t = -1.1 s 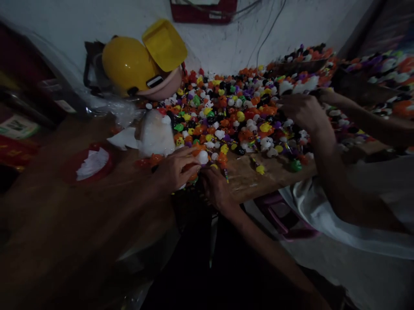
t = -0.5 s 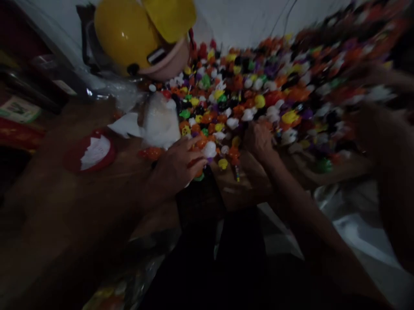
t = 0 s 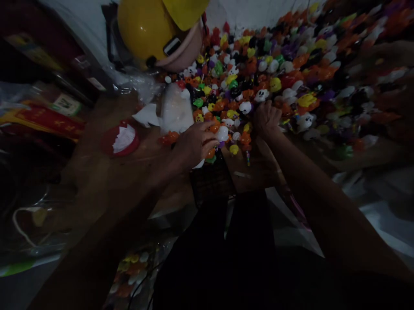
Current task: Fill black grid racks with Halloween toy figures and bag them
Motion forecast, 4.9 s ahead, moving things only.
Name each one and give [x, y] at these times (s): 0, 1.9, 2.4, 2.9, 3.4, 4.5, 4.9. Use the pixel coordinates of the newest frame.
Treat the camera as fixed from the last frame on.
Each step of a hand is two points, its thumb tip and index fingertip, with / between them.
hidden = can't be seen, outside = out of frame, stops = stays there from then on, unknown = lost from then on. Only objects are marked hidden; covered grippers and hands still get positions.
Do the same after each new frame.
white ghost toy: [261, 95] hidden [226, 152] [224, 146] stops
orange pumpkin toy: [246, 139] [246, 139] [246, 139] [246, 139] [246, 139] [255, 145] [245, 161]
left hand: [217, 140]/[217, 142] [221, 144]/[223, 143] [221, 159]/[227, 140] [226, 148]/[227, 142] [238, 153]/[235, 137] [208, 186]/[213, 180] [199, 184]/[199, 176]

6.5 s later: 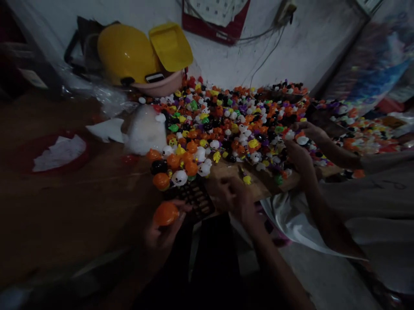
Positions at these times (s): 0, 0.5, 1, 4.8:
orange pumpkin toy: [166, 214] [175, 213] [182, 212] hidden
right hand: [220, 185]/[219, 181] [245, 152]/[247, 154] [238, 179]/[234, 176] unknown

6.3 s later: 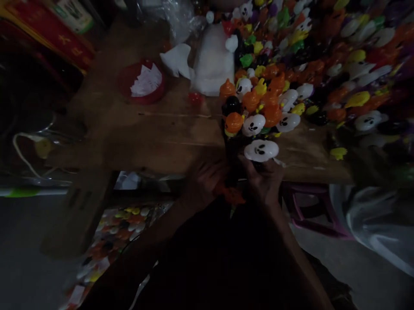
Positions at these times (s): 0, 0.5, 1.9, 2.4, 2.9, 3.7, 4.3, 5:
orange pumpkin toy: [230, 195] [226, 190] hidden [218, 150] [225, 154] [214, 157] [286, 163] [274, 154]
white ghost toy: [261, 151] [248, 142] hidden [241, 142] [241, 141] [235, 140] stops
black grid rack: [249, 164] [249, 164] [249, 164] [249, 164] [249, 164] [249, 164] [249, 164] [251, 144]

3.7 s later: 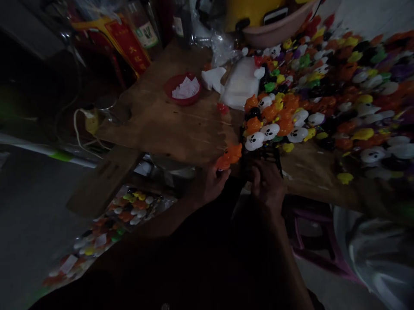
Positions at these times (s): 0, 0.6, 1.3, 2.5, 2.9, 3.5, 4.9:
orange pumpkin toy: [230, 157] [294, 171] [284, 165] hidden hidden [257, 150] [257, 150]
black grid rack: [264, 158] [264, 158] [265, 153] [254, 163] stops
left hand: [228, 167]/[232, 159] [245, 191]/[251, 166] [247, 157]/[249, 153] [237, 153]/[236, 142] [264, 144]/[275, 131] [258, 145]/[273, 129] [258, 140]/[264, 125]
right hand: [250, 167]/[245, 161] [267, 180]/[263, 177] [265, 165]/[263, 169] [260, 152]/[255, 149] [256, 151]/[249, 150] unknown

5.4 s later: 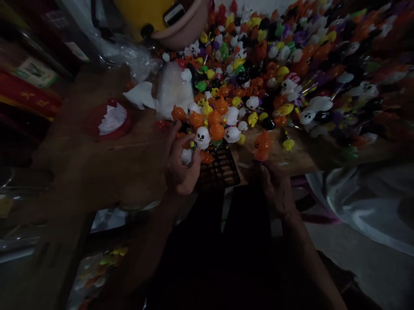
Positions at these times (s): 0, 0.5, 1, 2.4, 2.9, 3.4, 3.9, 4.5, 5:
orange pumpkin toy: [263, 146] [239, 151] [219, 154] [224, 154] [226, 147] [219, 149] [208, 152] [197, 152] [197, 152]
left hand: [196, 150]/[196, 137] [199, 144]/[200, 141] [199, 146]/[195, 137] [199, 147]/[201, 142] [197, 146]/[199, 141] [195, 146]/[202, 140] [189, 140]/[197, 136] [210, 152]/[216, 142] [211, 151]/[215, 144]
right hand: [259, 165]/[251, 164] [226, 166]/[224, 164] [211, 161]/[209, 161] [209, 158]/[211, 159] [208, 158]/[211, 159] [204, 160]/[207, 161] [202, 159]/[204, 160] [215, 164]/[211, 158] [285, 137]/[286, 135]

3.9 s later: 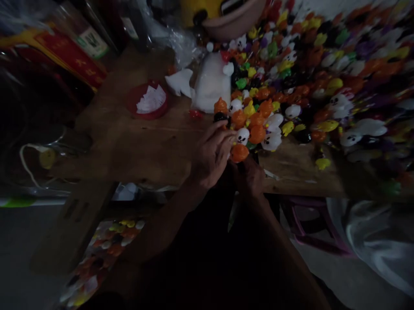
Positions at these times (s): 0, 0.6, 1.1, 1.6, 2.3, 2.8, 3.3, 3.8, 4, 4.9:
orange pumpkin toy: [239, 152] [228, 150] stops
orange toy with green collar: hidden hidden hidden hidden [303, 151] [259, 160] [245, 159] [264, 149] [249, 156] hidden
left hand: [230, 137]/[236, 134] [242, 153]/[254, 145] [245, 153]/[253, 147] [239, 150]/[246, 144] [235, 153]/[236, 147] [231, 154]/[234, 149] [231, 156]/[239, 142] [226, 136]/[234, 131] [233, 154]/[233, 140] [230, 153]/[237, 139]
right hand: [230, 158]/[230, 160] [242, 166]/[238, 159] [319, 154]/[319, 152] [319, 146]/[308, 146] [303, 164]/[301, 158] [256, 164]/[252, 159] [257, 175]/[252, 171] [254, 168]/[252, 165] [256, 173]/[251, 167] [239, 152]/[233, 148]

